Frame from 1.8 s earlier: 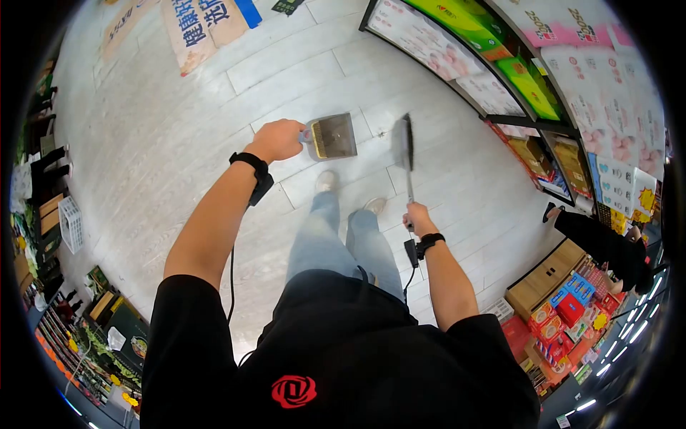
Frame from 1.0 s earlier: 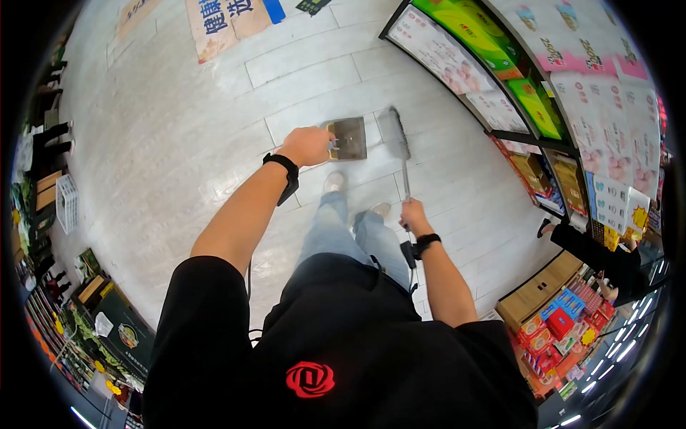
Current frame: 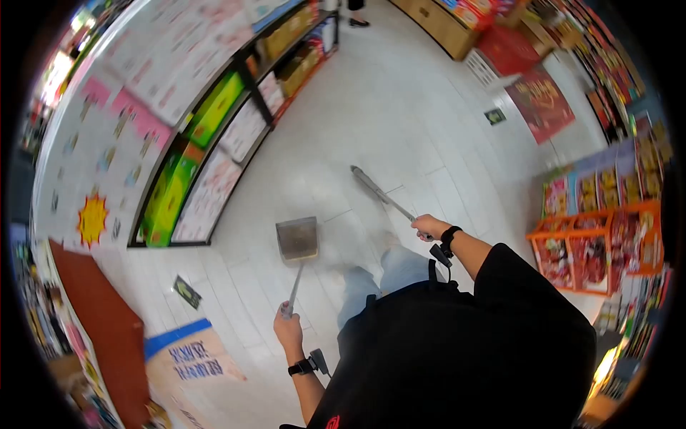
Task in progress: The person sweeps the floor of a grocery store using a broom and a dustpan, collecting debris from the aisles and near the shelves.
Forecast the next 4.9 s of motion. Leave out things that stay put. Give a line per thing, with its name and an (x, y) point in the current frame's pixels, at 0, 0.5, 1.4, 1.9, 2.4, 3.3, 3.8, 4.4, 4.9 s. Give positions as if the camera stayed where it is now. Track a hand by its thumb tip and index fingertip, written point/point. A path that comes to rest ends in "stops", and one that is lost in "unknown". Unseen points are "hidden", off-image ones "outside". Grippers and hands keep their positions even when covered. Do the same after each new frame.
gray long-handled dustpan: (298, 241) (404, 143) (500, 116) (528, 96) (531, 94) (532, 69) (536, 81) stops
gray broom: (372, 186) (477, 192) (534, 179) (537, 170) (556, 142) (553, 92) (545, 82) (546, 91) (554, 107)
left hand: (293, 313)/(288, 303) (375, 219)/(362, 207) (480, 122)/(477, 118) (510, 93)/(509, 92) (521, 89)/(521, 89) (534, 75)/(529, 73) (561, 92)/(555, 89) stops
right hand: (411, 224)/(414, 226) (488, 239)/(489, 242) (533, 225)/(532, 227) (534, 204)/(532, 207) (556, 174)/(554, 176) (562, 115)/(561, 116) (552, 100)/(550, 101) (570, 120)/(568, 119) (558, 123)/(557, 125)

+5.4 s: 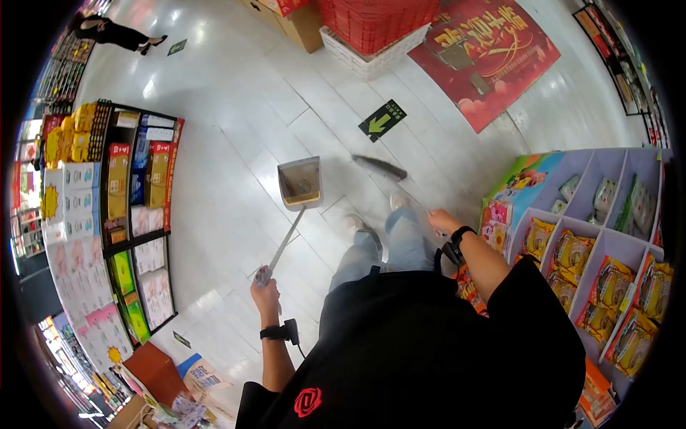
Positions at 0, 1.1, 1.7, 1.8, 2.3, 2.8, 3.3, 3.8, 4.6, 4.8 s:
gray long-handled dustpan: (300, 184) (276, 287) (293, 312) (299, 315) (305, 328) (313, 330) (329, 316) (350, 299) (353, 291) (358, 290)
gray broom: (379, 168) (348, 187) (403, 189) (407, 203) (362, 253) (372, 212) (401, 251) (482, 202) (471, 228) (491, 218)
left hand: (272, 280)/(268, 266) (312, 364)/(301, 359) (313, 374)/(305, 367) (313, 377)/(306, 370) (319, 382)/(313, 375) (336, 396)/(327, 389) (338, 388)/(329, 380) (341, 389)/(333, 380) stops
right hand: (430, 215)/(432, 220) (432, 206)/(425, 196) (442, 241)/(445, 240) (419, 249)/(422, 252) (420, 278)/(421, 277) (413, 253)/(412, 247) (473, 273)/(469, 263) (493, 255)/(494, 253) (486, 278)/(485, 281) (484, 264)/(485, 267)

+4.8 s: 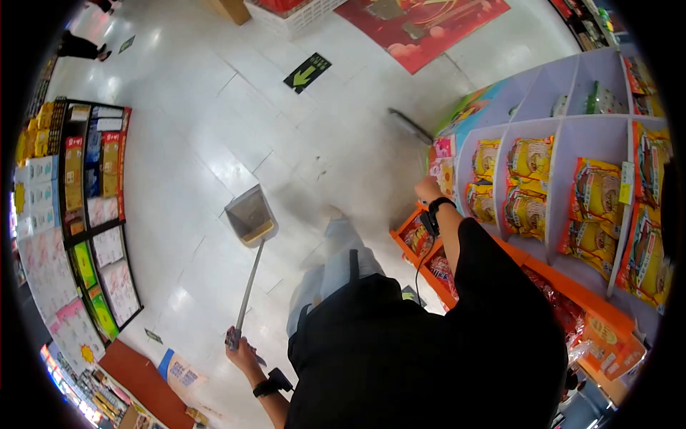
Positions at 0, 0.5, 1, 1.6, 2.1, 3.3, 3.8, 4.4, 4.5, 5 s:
gray long-handled dustpan: (252, 218) (245, 231) (227, 243) (205, 287) (229, 303) (263, 313) (256, 322) (287, 317) (294, 316) (329, 310)
gray broom: (412, 128) (351, 160) (383, 140) (288, 233) (319, 268) (381, 257) (346, 289) (396, 297) (391, 304) (440, 337)
left hand: (243, 337)/(233, 325) (241, 333)/(232, 322) (229, 345)/(222, 334) (207, 357)/(203, 347) (220, 365)/(215, 355) (244, 387)/(238, 377) (247, 387)/(240, 378) (251, 384)/(246, 374) (253, 381)/(248, 370) (262, 370)/(261, 358)
right hand: (416, 185)/(418, 188) (392, 211)/(390, 210) (378, 188)/(379, 191) (340, 286)/(342, 280) (371, 337)/(375, 326) (384, 311)/(385, 306) (370, 338)/(370, 335) (380, 340)/(379, 338) (382, 348)/(380, 346) (419, 382)/(417, 383)

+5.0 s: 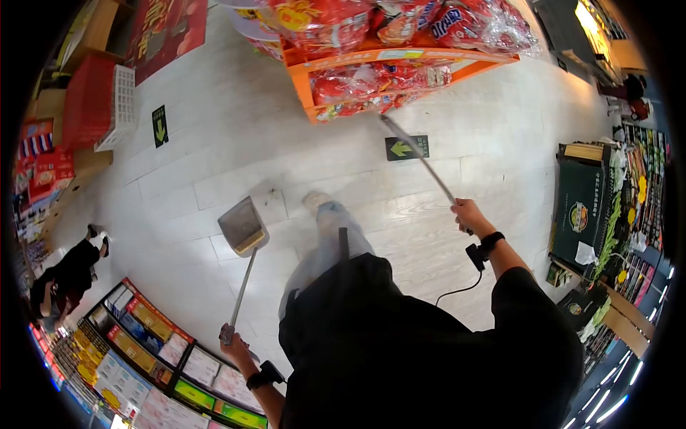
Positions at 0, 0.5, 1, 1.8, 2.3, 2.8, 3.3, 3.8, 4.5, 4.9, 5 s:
gray long-handled dustpan: (243, 227) (246, 209) (238, 217) (213, 304) (217, 319) (224, 322) (228, 336) (224, 349) (227, 345) stops
gray broom: (399, 132) (440, 127) (392, 142) (303, 210) (286, 196) (273, 225) (269, 241) (216, 276) (220, 281) (220, 282) (222, 293)
left hand: (237, 333)/(228, 322) (222, 326)/(212, 314) (219, 331)/(211, 320) (227, 369)/(220, 360) (244, 385)/(236, 379) (256, 385)/(248, 378) (267, 387)/(258, 381) (268, 387)/(259, 382) (255, 371)/(248, 365) (235, 357)/(232, 349) (233, 355)/(231, 348)
right hand: (451, 204)/(452, 208) (436, 162)/(436, 165) (400, 208)/(401, 208) (345, 263)/(348, 265) (314, 250)/(318, 249) (336, 263)/(338, 263) (285, 267)/(289, 262) (249, 272)/(253, 272) (269, 285)/(272, 282) (261, 288)/(263, 287) (261, 297)/(262, 297)

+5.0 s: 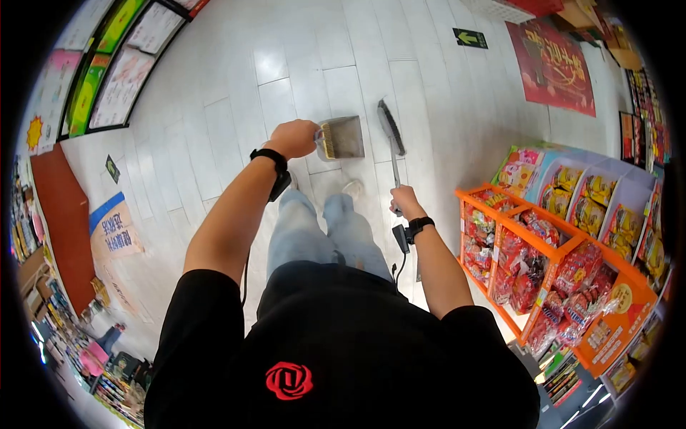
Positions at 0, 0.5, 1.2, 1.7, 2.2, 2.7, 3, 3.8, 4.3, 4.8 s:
gray long-handled dustpan: (340, 138) (324, 148) (329, 164) (276, 175) (214, 211) (246, 235) (291, 257) (332, 279) (332, 291) (323, 283)
gray broom: (390, 129) (364, 138) (373, 157) (424, 208) (359, 201) (319, 261) (398, 295) (404, 308) (394, 333) (368, 337)
left hand: (309, 138)/(317, 134) (298, 153)/(310, 148) (289, 175)/(298, 167) (210, 244)/(213, 229) (159, 273)/(161, 259) (178, 273)/(181, 259) (207, 289)/(210, 274) (240, 335)/(240, 320) (244, 327)/(246, 313) (227, 315)/(230, 300)
right hand: (394, 190)/(393, 191) (410, 210)/(411, 214) (421, 235)/(419, 237) (420, 243)/(421, 247) (348, 254)/(348, 255) (326, 314)/(323, 316) (356, 332)/(354, 332) (354, 330)/(355, 328) (349, 362)/(347, 362) (343, 334)/(344, 335)

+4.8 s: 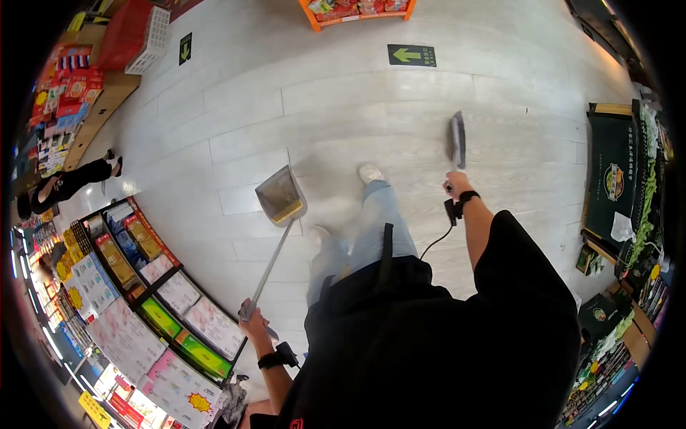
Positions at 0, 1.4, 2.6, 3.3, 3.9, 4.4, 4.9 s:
gray long-handled dustpan: (281, 197) (224, 306) (228, 324) (235, 337) (238, 353) (255, 358) (261, 366)
gray broom: (458, 142) (271, 116) (193, 229) (241, 266) (228, 290) (257, 267) (277, 242)
left hand: (257, 307)/(250, 297) (259, 372)/(254, 368) (278, 384)/(274, 379) (280, 383)/(276, 379) (282, 389)/(278, 386) (288, 387)/(285, 383) (294, 403)/(290, 400)
right hand: (444, 177)/(446, 175) (293, 152)/(294, 153) (231, 237)/(235, 229) (286, 244)/(282, 234) (255, 280)/(254, 273) (313, 282)/(314, 273) (314, 268)/(315, 265)

